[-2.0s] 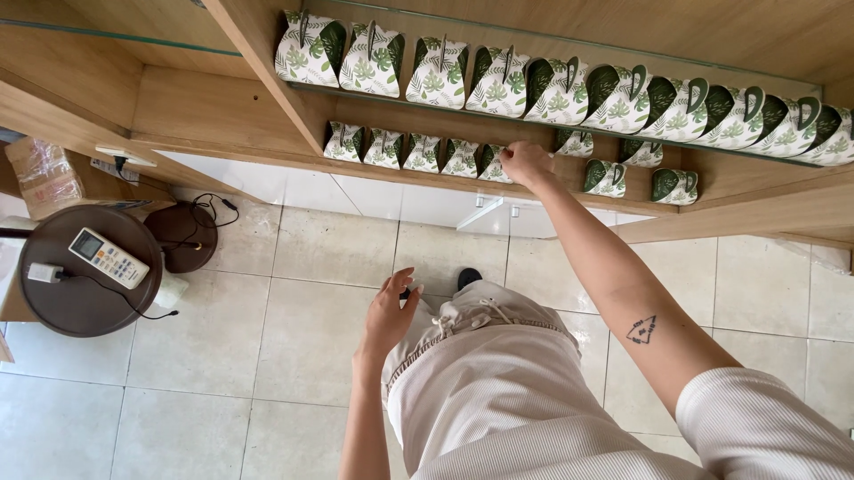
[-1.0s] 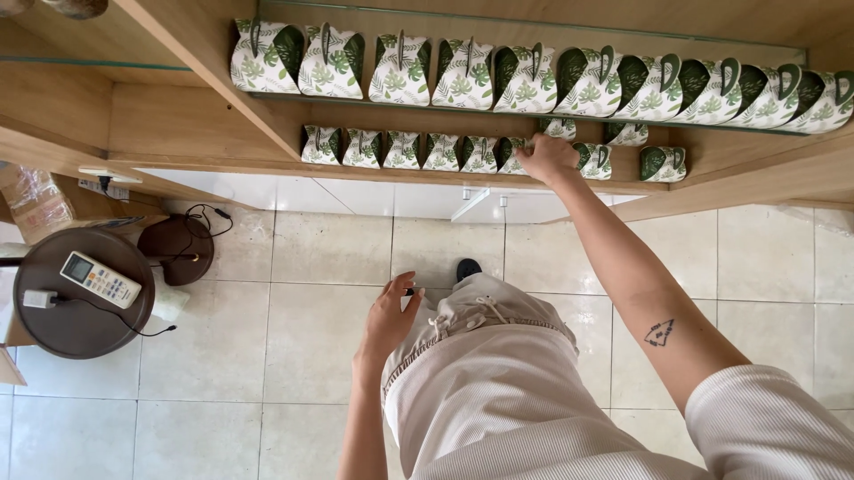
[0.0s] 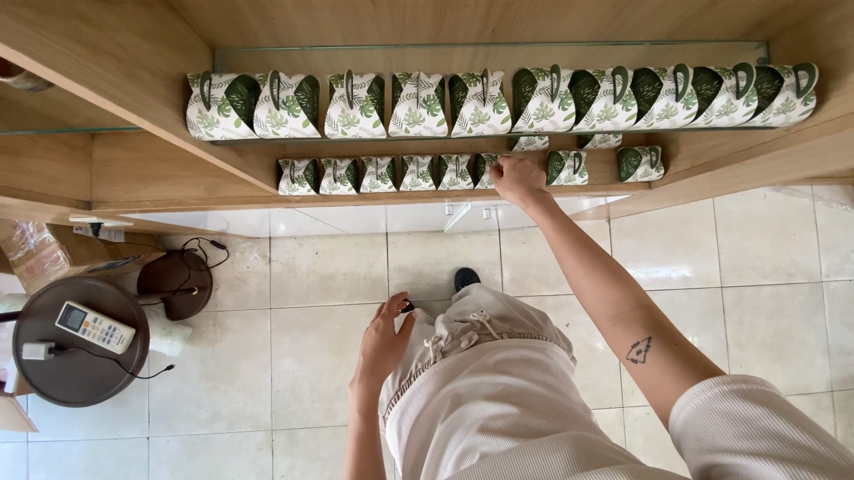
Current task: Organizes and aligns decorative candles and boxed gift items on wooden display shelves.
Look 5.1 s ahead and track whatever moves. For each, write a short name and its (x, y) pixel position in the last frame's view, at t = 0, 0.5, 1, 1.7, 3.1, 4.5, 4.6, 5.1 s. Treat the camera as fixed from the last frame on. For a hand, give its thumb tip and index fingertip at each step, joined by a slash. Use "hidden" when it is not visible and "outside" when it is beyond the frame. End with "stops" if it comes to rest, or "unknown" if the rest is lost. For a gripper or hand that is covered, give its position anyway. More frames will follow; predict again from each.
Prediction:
small leaf-print gift box: (488, 171) (509, 151) stops
small leaf-print gift box: (530, 140) (530, 140) (546, 134) (538, 155) (538, 155) (543, 149) stops
left hand: (411, 316)/(403, 295) (421, 301)/(415, 283) (451, 269)/(449, 252) (458, 271)/(454, 251) (459, 276)/(455, 258) (474, 274)/(469, 258) stops
right hand: (487, 165)/(503, 178) (539, 121)/(545, 104) (546, 118)/(548, 102) (531, 150)/(537, 160) (528, 154)/(536, 164) (559, 149)/(571, 159) stops

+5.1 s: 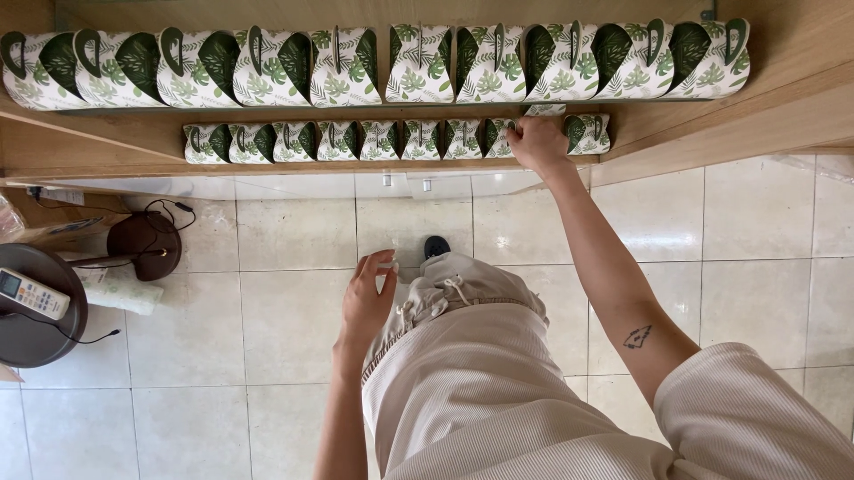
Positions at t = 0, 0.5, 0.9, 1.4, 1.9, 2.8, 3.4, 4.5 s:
left hand: (392, 270)/(390, 254) (396, 275)/(394, 257) (429, 298)/(430, 278) (420, 337)/(418, 323) (449, 275)/(438, 252) (472, 265)/(467, 252) stops
right hand: (505, 130)/(518, 142) (535, 132)/(547, 150) (559, 243)/(564, 256) (552, 161)/(563, 168) (529, 79)/(542, 52) (557, 102)/(558, 116) (555, 105)/(559, 117) (554, 108)/(558, 120)

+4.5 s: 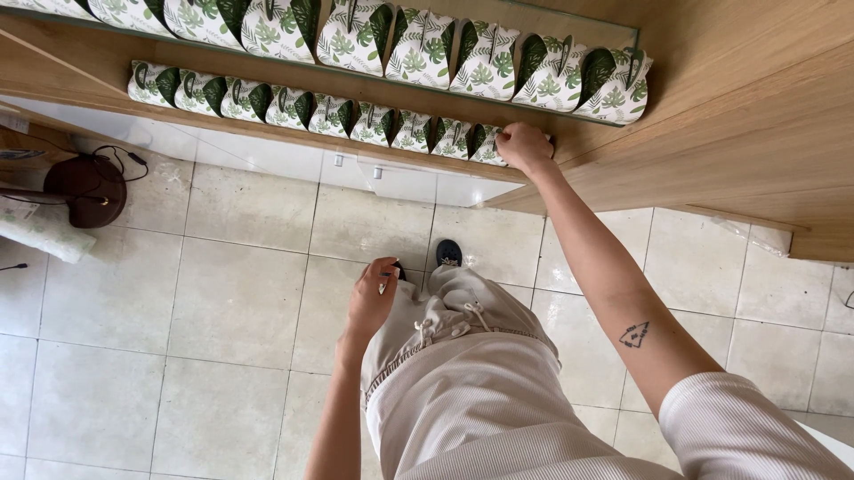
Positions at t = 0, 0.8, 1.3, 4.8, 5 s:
left hand: (395, 274)/(393, 259) (382, 278)/(381, 261) (378, 285)/(378, 274) outside outside
right hand: (498, 137)/(501, 149) (481, 210)/(490, 215) (451, 221)/(460, 226) unknown

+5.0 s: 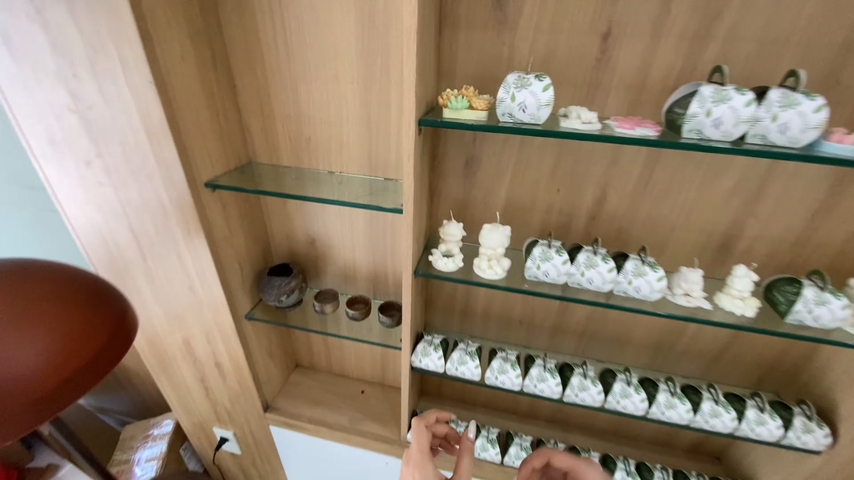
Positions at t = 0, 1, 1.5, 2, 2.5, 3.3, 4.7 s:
left hand: (462, 432)/(444, 417) (451, 289)/(418, 270) (458, 291)/(420, 270) (455, 284)/(423, 265) (455, 288)/(421, 271) (486, 298)/(469, 278) (488, 301)/(467, 275)
right hand: (534, 472)/(521, 457) (436, 241)/(431, 213) (440, 246)/(435, 218) (443, 244)/(430, 213) (448, 238)/(439, 208) (488, 256)/(475, 216) (482, 253)/(472, 215)

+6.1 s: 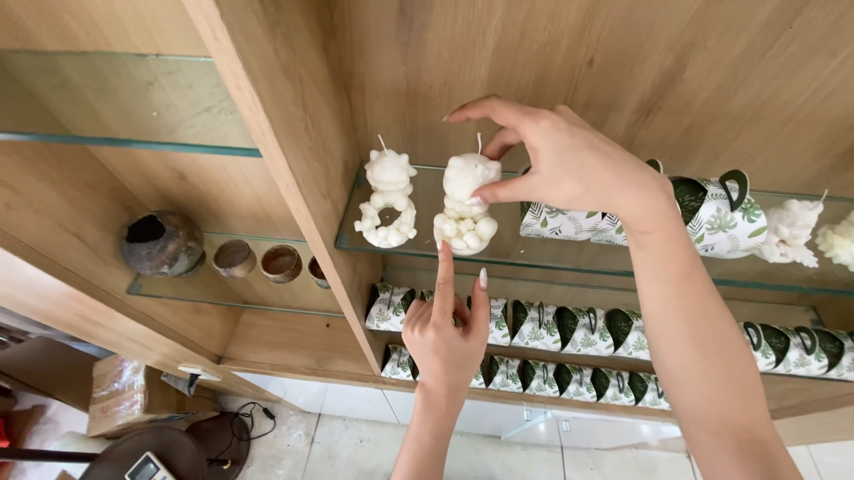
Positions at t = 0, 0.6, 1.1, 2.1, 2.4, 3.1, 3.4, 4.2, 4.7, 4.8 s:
white cat-shaped candle: (468, 203) (461, 210) (454, 208) (441, 180) stops
leaf-print gift box with handle: (554, 219) (554, 219) (554, 219) (544, 203) (543, 205) (542, 220) (539, 223) (536, 225) (522, 225) (522, 225)
leaf-print gift box with handle: (617, 224) (617, 224) (617, 224) (617, 224) (617, 224) (617, 224) (617, 224) (617, 224) (617, 224) (597, 209)
left hand: (477, 280)/(441, 241) (486, 288)/(448, 251) (490, 290)/(463, 249) (499, 312)/(465, 268) (490, 311)/(459, 268) (487, 314)/(453, 271) (487, 315)/(459, 274) (512, 323)/(500, 284) (525, 278)/(500, 209) (530, 272)/(529, 191)
right hand: (474, 203)/(457, 114) (494, 213)/(483, 119) (464, 218)/(454, 162) (549, 211)/(549, 156) (545, 207)/(548, 160) (541, 222)/(539, 178) (539, 229)/(541, 181) (535, 231)/(538, 184) (607, 253)/(590, 158) (601, 252)/(586, 166)

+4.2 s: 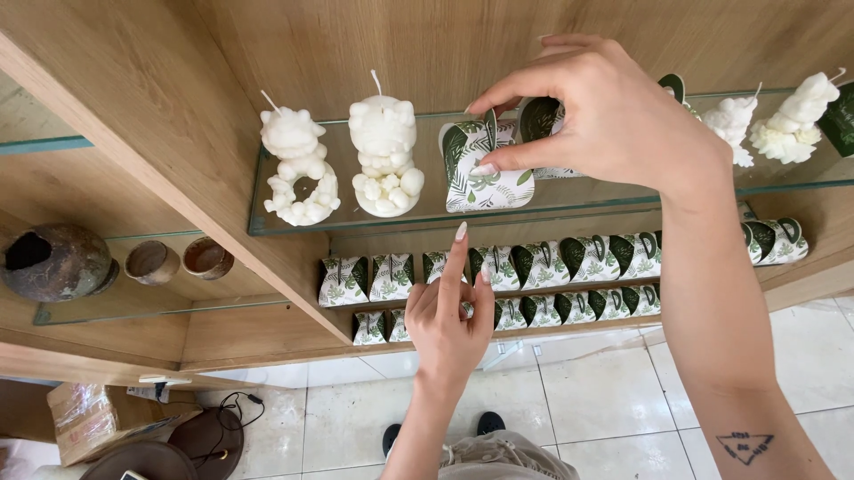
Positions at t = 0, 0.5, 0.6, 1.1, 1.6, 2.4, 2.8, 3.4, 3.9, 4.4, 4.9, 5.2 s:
leaf-print gift box with handle: (486, 165) (470, 168) (470, 168) (461, 165) (457, 161) (458, 165) (461, 166) (463, 167) (450, 198) stops
leaf-print gift box with handle: (550, 140) (550, 140) (546, 137) (539, 156) (534, 157) (537, 160) (537, 161) (539, 162) (537, 163) (533, 159) (528, 156) (525, 159)
leaf-print gift box with handle: (597, 136) (597, 136) (597, 136) (597, 136) (597, 136) (597, 136) (597, 136) (597, 136) (597, 136) (621, 139) (628, 146) (625, 156)
left hand: (477, 273)/(458, 236) (483, 228)/(440, 154) (486, 220)/(470, 126) (467, 204)/(472, 130) (462, 202)/(465, 128) (462, 203)/(464, 128) (465, 206)/(468, 129) (466, 206)/(470, 130) (476, 200)/(492, 94) (519, 194)/(582, 38) (509, 193)/(570, 48) (509, 207)/(567, 56)
right hand: (485, 173)/(481, 115) (566, 183)/(536, 75) (559, 182)/(532, 86) (549, 195)/(519, 100) (547, 194)/(520, 99) (553, 196)/(527, 106) (549, 198)/(527, 106) (550, 198)/(528, 107) (617, 168)/(601, 60) (612, 174)/(591, 47) (613, 176)/(587, 49) (604, 195)/(576, 62)

